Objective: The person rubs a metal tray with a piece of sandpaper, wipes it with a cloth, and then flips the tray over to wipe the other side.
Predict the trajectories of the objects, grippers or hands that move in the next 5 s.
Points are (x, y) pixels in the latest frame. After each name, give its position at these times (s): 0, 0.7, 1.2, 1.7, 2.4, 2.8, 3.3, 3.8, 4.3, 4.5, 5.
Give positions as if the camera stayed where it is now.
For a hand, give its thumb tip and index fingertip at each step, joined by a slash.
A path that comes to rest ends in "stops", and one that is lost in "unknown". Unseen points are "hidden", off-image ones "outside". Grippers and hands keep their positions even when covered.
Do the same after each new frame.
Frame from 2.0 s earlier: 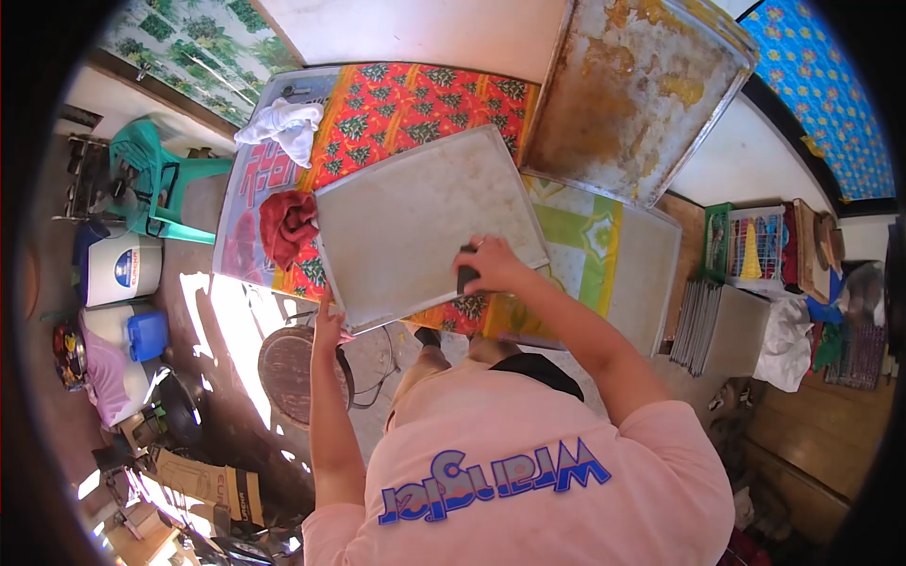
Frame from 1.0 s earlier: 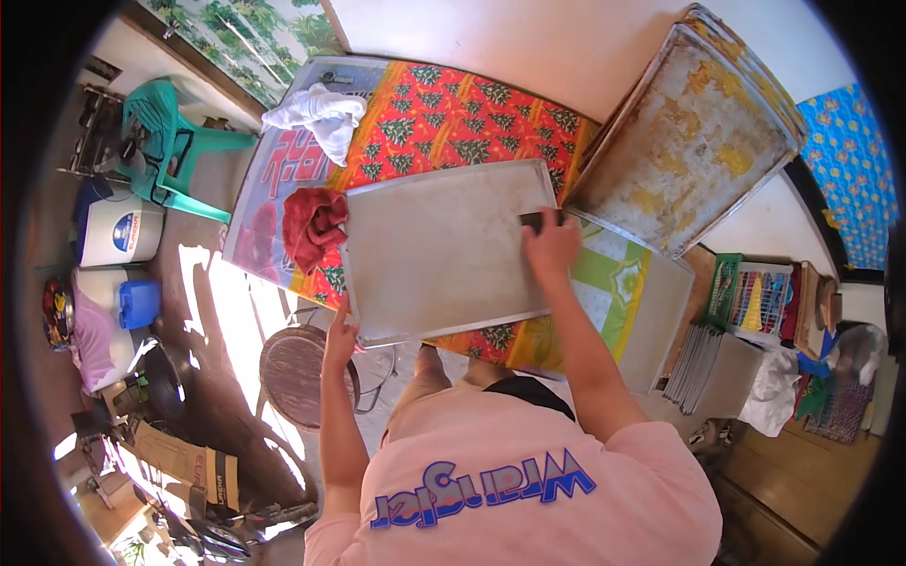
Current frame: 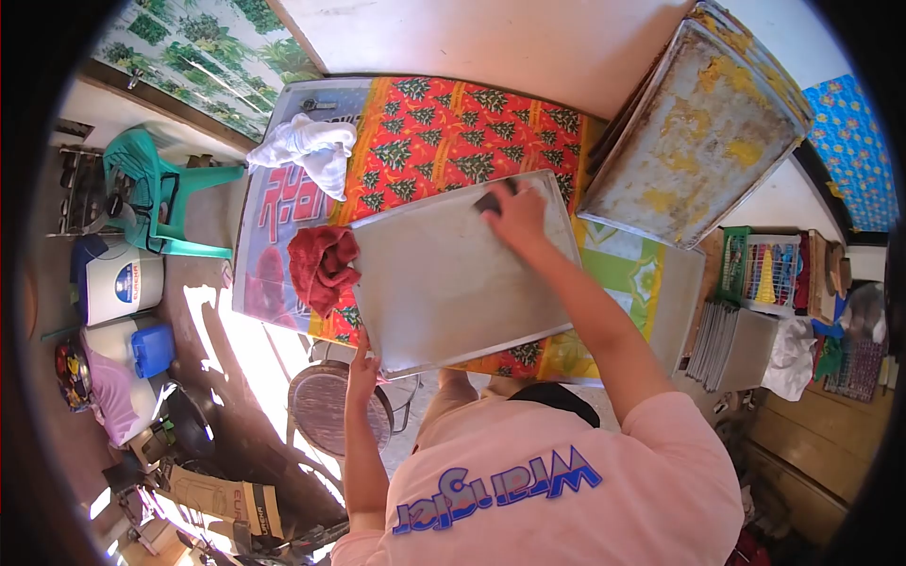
dark sandpaper piece: (494, 198) (494, 161) (502, 162) stops
red cloth: (323, 266) (323, 266) (319, 268) (370, 243) (499, 332) (612, 298) (396, 342) (385, 244) (499, 225) (536, 236) (556, 291)
left hand: (378, 360)/(359, 327) (356, 337)/(349, 322) (377, 356)/(366, 338) (377, 355)/(367, 337) (378, 357)/(364, 339) (376, 357)/(367, 340) (347, 345)/(365, 337) (373, 352)/(350, 337) (372, 351)/(352, 346) (372, 350)/(351, 345) (371, 351)/(364, 345)
right hand: (490, 217)/(494, 189) (479, 161)/(500, 139) (315, 275)/(300, 257) (359, 273)/(354, 249) (493, 357)/(483, 352) (599, 309)/(597, 300) (404, 377)/(389, 362) (369, 268)/(362, 242) (480, 239)/(488, 213) (518, 251)/(530, 226) (557, 305)/(549, 288)

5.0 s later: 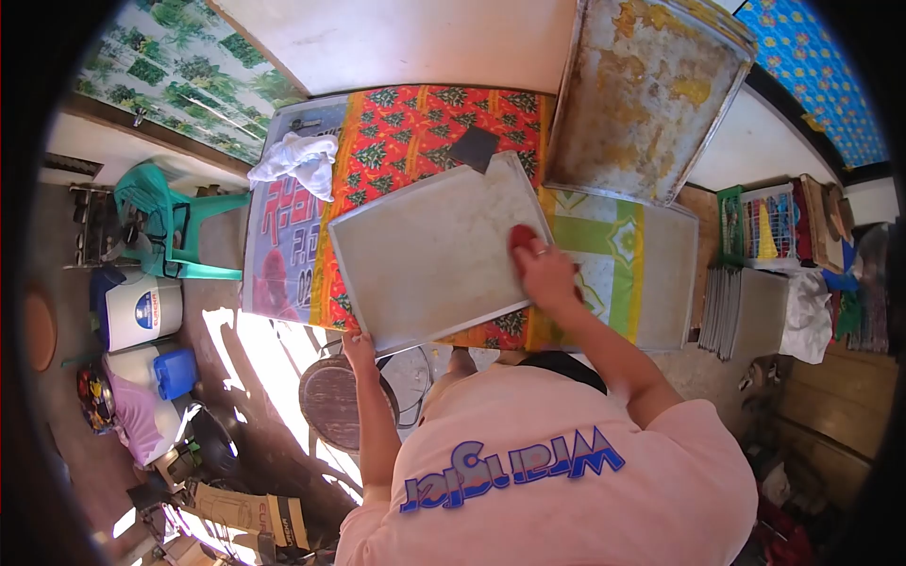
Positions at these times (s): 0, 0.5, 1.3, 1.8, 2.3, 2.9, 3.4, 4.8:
red cloth: (535, 262) (476, 277) (383, 306) (547, 288) (414, 291) (384, 228) (476, 239) (499, 303)
left hand: (366, 336)/(360, 330) (361, 339)/(364, 339) (361, 347)/(367, 341) (368, 344)/(365, 344) (354, 320)/(330, 320) (360, 320)/(336, 321) (338, 332)/(342, 336) (386, 300)/(373, 295)
right hand: (529, 268)/(520, 254) (475, 281)/(475, 274) (381, 332)/(360, 320) (540, 305)/(527, 298) (407, 312)/(388, 293) (365, 235)/(357, 210) (475, 238)/(469, 216) (485, 263)/(481, 246)

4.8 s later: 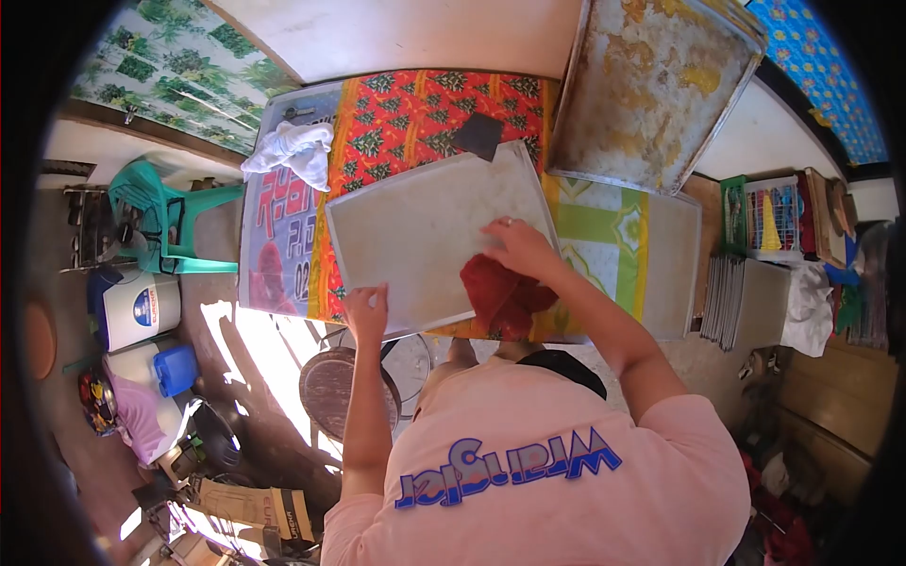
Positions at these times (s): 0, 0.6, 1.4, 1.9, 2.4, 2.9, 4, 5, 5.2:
dark sandpaper piece: (478, 136) (478, 136) (478, 136) (478, 136) (478, 136) (478, 136) (518, 119) (493, 264) (493, 241)
red cloth: (503, 294) (471, 265) (492, 174) (527, 201) (589, 315) (499, 281) (560, 240) stops
left hand: (386, 293)/(373, 287) (360, 292)/(333, 287) (362, 289)/(342, 279) (361, 288)/(345, 275) (362, 287)/(345, 275) (357, 302)/(339, 283) (519, 131)/(509, 91) (501, 284)/(512, 261) (504, 259)/(511, 237)
right hand: (488, 253)/(484, 235) (455, 281)/(444, 269) (469, 173)/(476, 146) (505, 196)/(522, 171) (580, 312)/(578, 300) (501, 290)/(480, 277) (541, 251)/(543, 227) stops

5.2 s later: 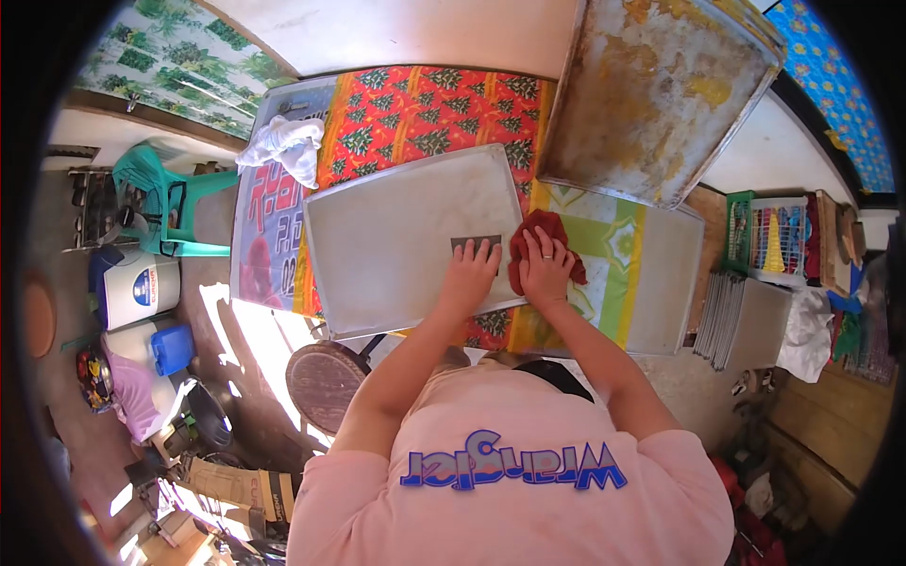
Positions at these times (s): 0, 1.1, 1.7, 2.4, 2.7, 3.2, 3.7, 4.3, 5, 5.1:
dark sandpaper piece: (476, 248) (479, 255) (468, 228) (487, 218) (487, 218) (490, 227) (480, 185) (482, 196) stops
left hand: (486, 268)/(494, 245) (489, 276)/(497, 254) (478, 242)/(484, 224) (499, 234)/(504, 215) (500, 229)/(504, 214) (504, 238)/(504, 223) (498, 201)/(497, 187) (494, 207)/(495, 195) (481, 183)/(472, 171) (481, 185)/(471, 174)

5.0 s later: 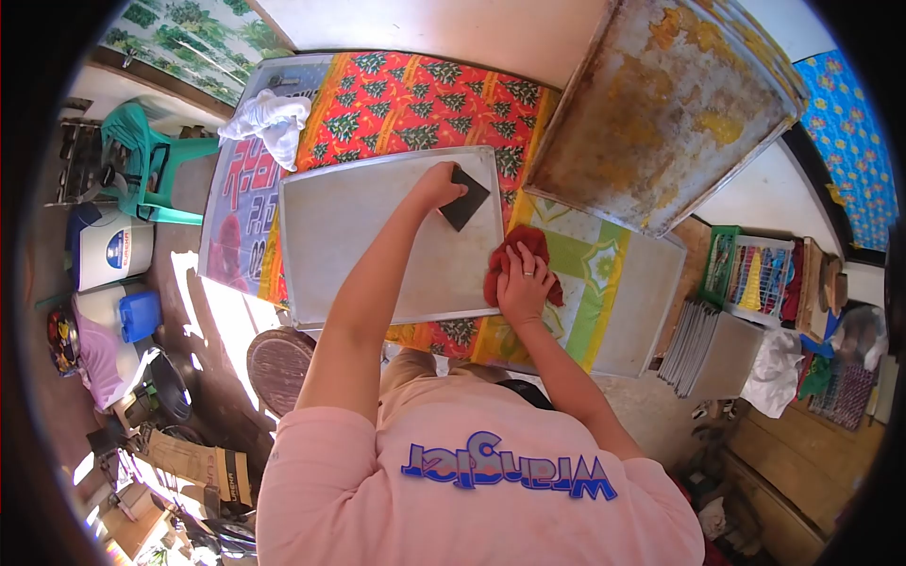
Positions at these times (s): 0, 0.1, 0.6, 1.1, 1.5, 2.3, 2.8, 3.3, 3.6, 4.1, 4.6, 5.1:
dark sandpaper piece: (464, 198) (464, 198) (476, 207) (474, 201) (468, 194) (466, 173) (477, 177) (473, 216) (467, 272) (460, 251) (462, 267) (452, 281)
left hand: (465, 187)/(457, 172) (465, 189)/(456, 175) (469, 195)/(455, 186) (466, 190)/(450, 184) (462, 181)/(446, 174) (464, 163)/(451, 160) (470, 164)/(457, 163) (470, 206)/(457, 200) (462, 262)/(451, 250) (458, 249)/(451, 233) (468, 267)/(474, 251) (461, 284)/(468, 270)

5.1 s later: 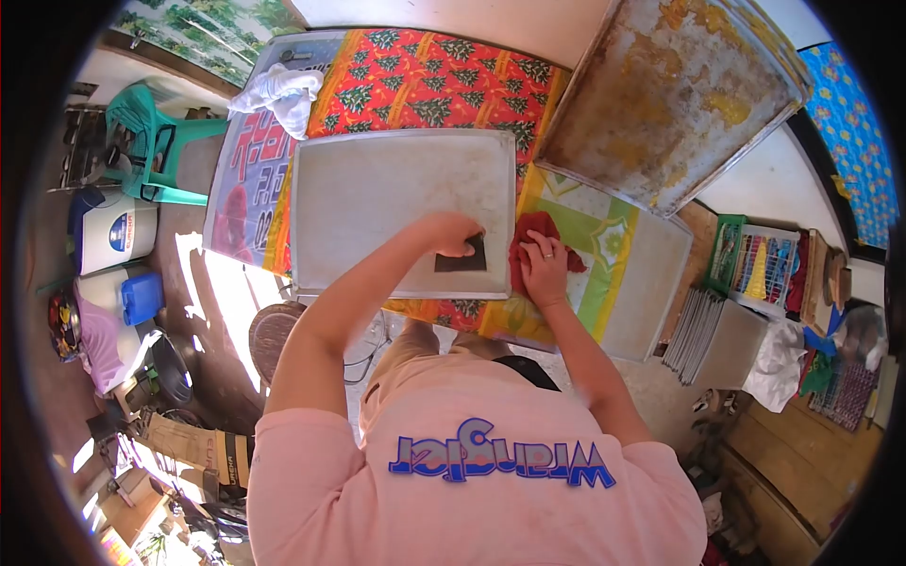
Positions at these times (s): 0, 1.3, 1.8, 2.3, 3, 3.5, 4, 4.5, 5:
silver metal tray: (402, 212) (402, 215) (400, 217) (403, 216) (396, 209) (382, 207) (376, 210) (382, 216) (387, 220)
dark sandpaper piece: (462, 252) (476, 241) (474, 244) (450, 254) (428, 76) stops
red cloth: (541, 249) (540, 249) (540, 249) (541, 250) (447, 247) (325, 222) (471, 160) (496, 286) (455, 195)
left hand: (471, 253)/(478, 240) (485, 233)/(484, 217) (479, 248)/(479, 236) (459, 253)/(459, 242) (354, 160)/(341, 143) (301, 240)/(291, 238) (298, 242)/(293, 246) (299, 244)/(294, 243) (295, 281)/(294, 270)
right hand: (523, 257)/(524, 246) (525, 257)/(525, 246) (523, 256)/(525, 246) (525, 255)/(526, 246) (455, 255)/(449, 248) (307, 242)/(298, 219) (453, 157)/(462, 132) (489, 289)/(491, 266) (450, 187)/(455, 161)

